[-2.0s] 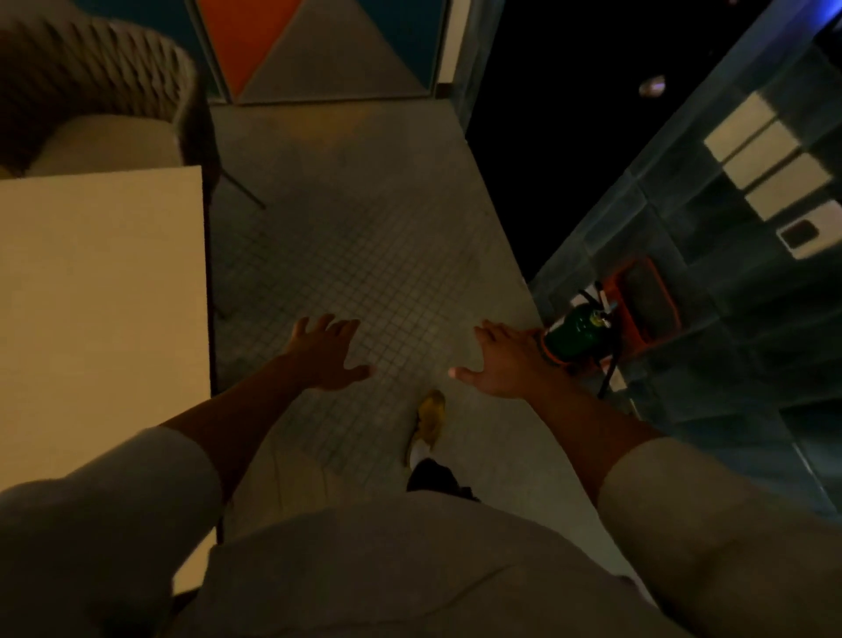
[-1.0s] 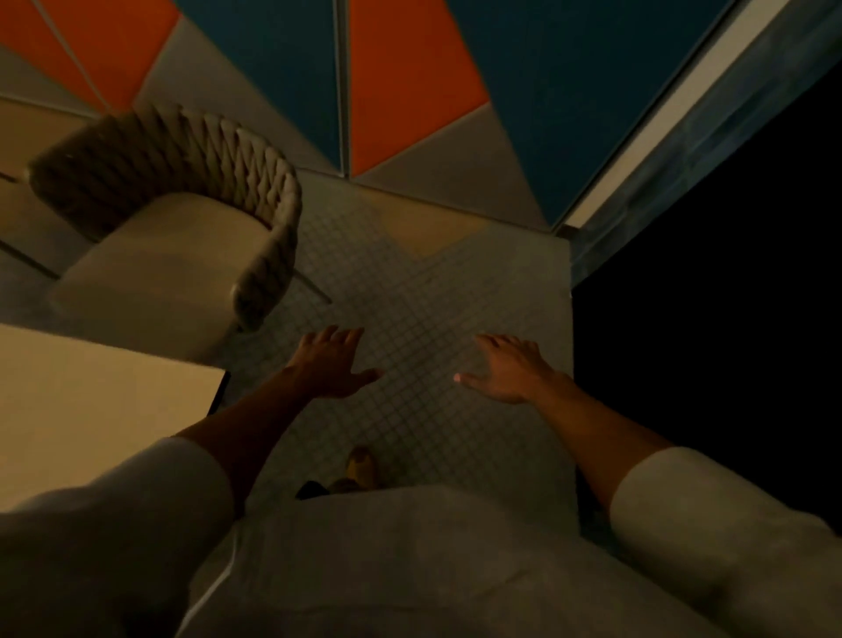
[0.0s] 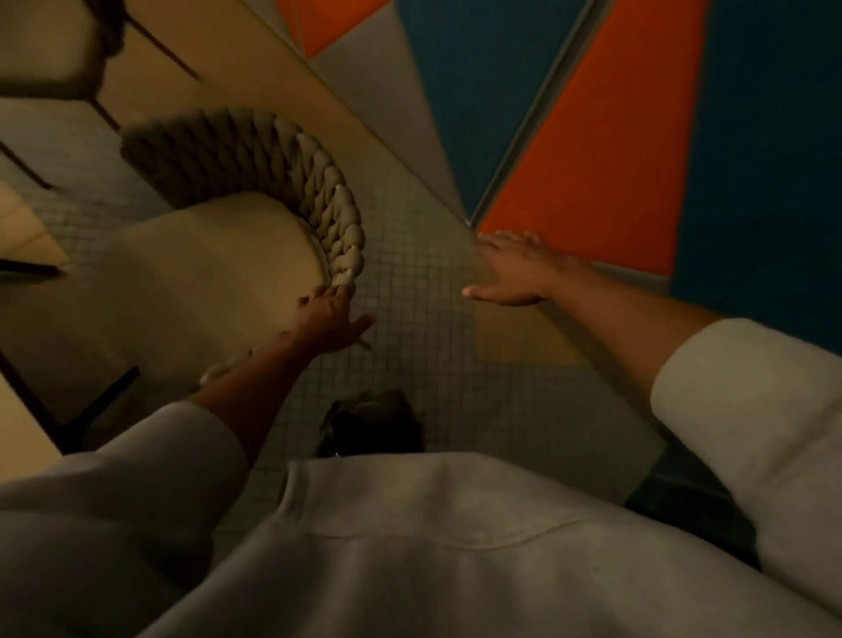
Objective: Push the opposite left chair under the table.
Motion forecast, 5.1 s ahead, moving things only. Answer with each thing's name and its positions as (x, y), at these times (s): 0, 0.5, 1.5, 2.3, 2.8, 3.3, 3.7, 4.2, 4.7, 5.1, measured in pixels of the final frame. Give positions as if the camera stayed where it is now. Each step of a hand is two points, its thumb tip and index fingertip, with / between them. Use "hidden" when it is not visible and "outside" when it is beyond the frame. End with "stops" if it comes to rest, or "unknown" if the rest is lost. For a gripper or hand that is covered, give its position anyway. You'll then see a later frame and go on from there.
beige woven-back armchair: (230, 257) (230, 257) (230, 257) (254, 256) (255, 263) (252, 261) (239, 242) (235, 225) (232, 208) (233, 213)
left hand: (373, 316)/(352, 287) (377, 231)/(344, 220) (371, 199)/(343, 228) (358, 175)/(337, 218) (356, 203)/(334, 218) (356, 206)/(335, 216) (330, 167)/(316, 181) (317, 143)/(294, 161) (299, 112)/(300, 155) (311, 109)/(312, 159)
right hand: (464, 289)/(477, 240) (438, 191)/(429, 153) (375, 119)/(332, 118) (321, 143)/(291, 148) (324, 151)/(309, 162) (319, 145)/(307, 157) (284, 115)/(271, 135) (266, 98)/(259, 113) (265, 73)/(236, 94) (269, 80)/(244, 99)

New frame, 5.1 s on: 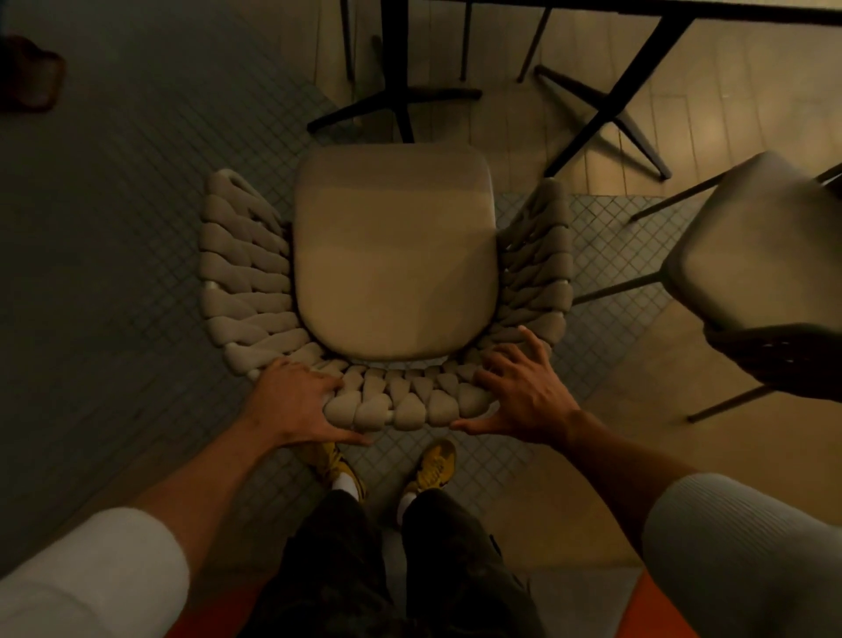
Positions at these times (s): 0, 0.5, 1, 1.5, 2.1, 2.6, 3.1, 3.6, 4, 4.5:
beige woven-back armchair: (392, 283) (392, 283) (389, 268) (388, 243) (387, 231) (384, 214) (382, 200) (382, 188) (381, 177) (382, 174)
left hand: (369, 440)/(339, 395) (357, 433)/(338, 388) (366, 405)/(347, 359) (359, 365)/(349, 318) (355, 339)/(345, 299) (350, 302)/(344, 272) (342, 280)/(334, 251) (337, 254)/(331, 228) (330, 230)/(327, 205) (325, 209)/(321, 187)
right hand: (456, 422)/(480, 381) (457, 417)/(470, 378) (452, 396)/(466, 360) (448, 358)/(461, 327) (444, 332)/(457, 306) (437, 300)/(452, 279) (431, 271)/(445, 253) (426, 248)/(441, 233) (418, 227)/(435, 215) (413, 205)/(433, 196)

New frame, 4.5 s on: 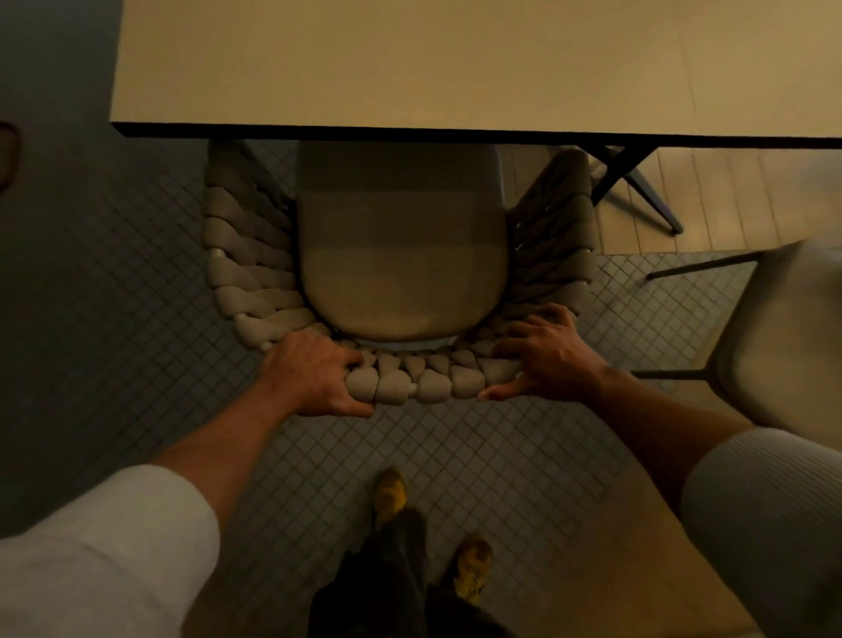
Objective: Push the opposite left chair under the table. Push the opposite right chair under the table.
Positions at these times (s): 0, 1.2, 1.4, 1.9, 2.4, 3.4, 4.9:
beige woven-back armchair: (400, 267) (376, 224) stops
left hand: (381, 407)/(364, 357) (452, 451)/(452, 317) (532, 511)/(534, 365) outside/(738, 547) outside outside outside
right hand: (484, 396)/(492, 358) (533, 468)/(583, 382) (614, 535)/(666, 439) outside outside outside outside

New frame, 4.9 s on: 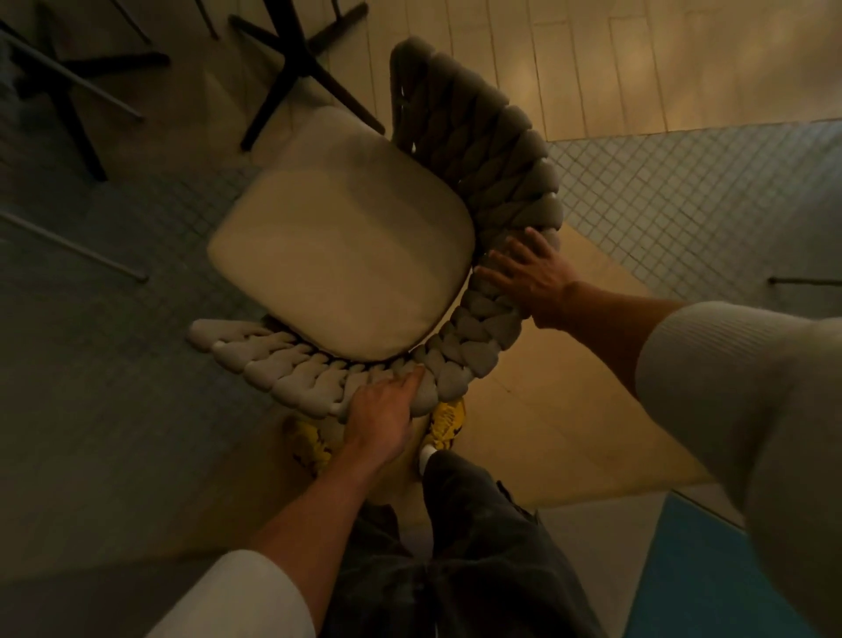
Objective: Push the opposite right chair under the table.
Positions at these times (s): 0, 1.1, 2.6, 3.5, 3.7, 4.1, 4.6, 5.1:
beige woven-back armchair: (382, 239) (263, 319) (184, 344) (219, 329) (222, 329) (234, 321) (219, 325) (224, 323)
left hand: (405, 416)/(418, 368) (151, 499)/(182, 464) outside outside (1, 367)/outside (28, 375)/outside (127, 462)/(136, 424) (158, 502)/(162, 471)
right hand: (533, 318)/(478, 262) (314, 454)/(298, 421) (218, 341)/(234, 323) (317, 335)/(347, 338) (321, 336)/(351, 333) (334, 317)/(372, 299) (183, 464)/(235, 409) (195, 492)/(245, 449)

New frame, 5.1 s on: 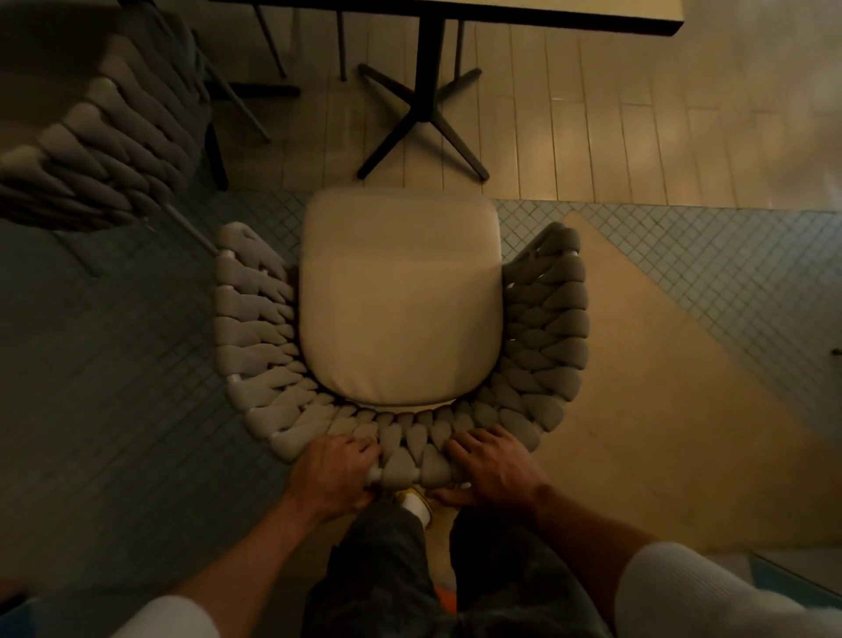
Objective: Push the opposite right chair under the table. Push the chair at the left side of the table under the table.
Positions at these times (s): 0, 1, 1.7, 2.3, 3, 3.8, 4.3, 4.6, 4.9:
beige woven-back armchair: (401, 332) (398, 292) (395, 237) (380, 194) (368, 178) (378, 142) (373, 136) stops
left hand: (370, 499)/(370, 468) (366, 424)/(354, 399) (367, 325)/(362, 307) (342, 257)/(345, 245) (314, 210)/(316, 189) (248, 164)/(241, 146) (128, 169)/(67, 110) outside outside
right hand: (430, 491)/(453, 455) (420, 422)/(440, 383) (421, 315)/(440, 297) (400, 249)/(426, 235) (357, 183)/(392, 199) (399, 157)/(411, 157) (280, 136)/(286, 74) (130, 141)/(180, 105) (3, 168)/(90, 139)

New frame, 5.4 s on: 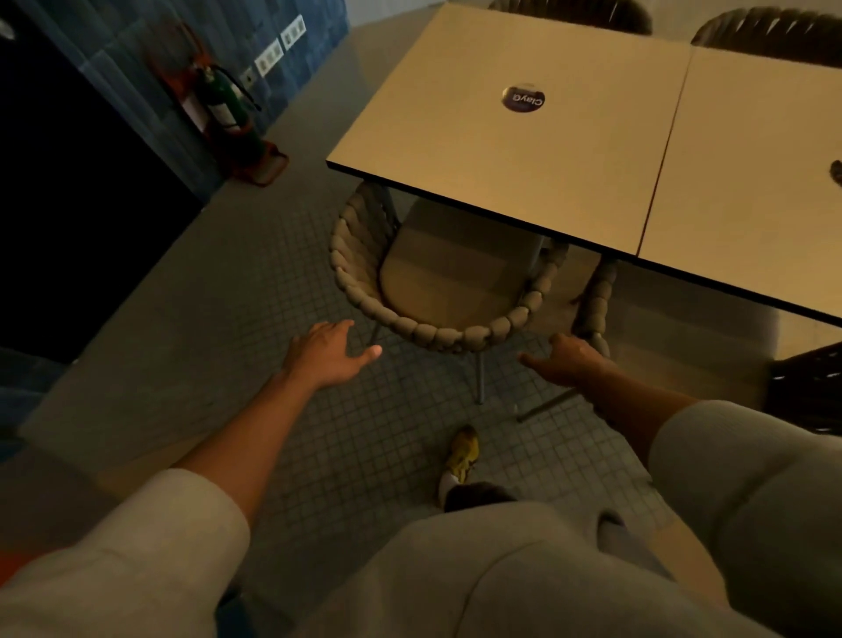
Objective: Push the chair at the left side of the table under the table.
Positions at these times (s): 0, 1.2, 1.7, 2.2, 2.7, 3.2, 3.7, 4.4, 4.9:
beige woven-back armchair: (447, 274) (434, 275) (430, 276) (428, 284) (430, 289) (430, 292) (428, 288) (420, 278) (417, 274)
left hand: (383, 346)/(347, 323) (357, 261)/(337, 254) (353, 284)/(333, 268) (348, 299)/(334, 289) (343, 304)/(324, 290) (338, 310)/(327, 296) (338, 311)/(328, 296) (352, 297)/(336, 258) (410, 325)/(407, 322)
right hand: (514, 351)/(553, 339) (484, 311)/(516, 340) (479, 324)/(516, 341) (482, 342)/(517, 352) (476, 356)/(513, 371) (469, 363)/(501, 379) (469, 363)/(500, 377) (470, 351)/(516, 374) (468, 363)/(493, 378)

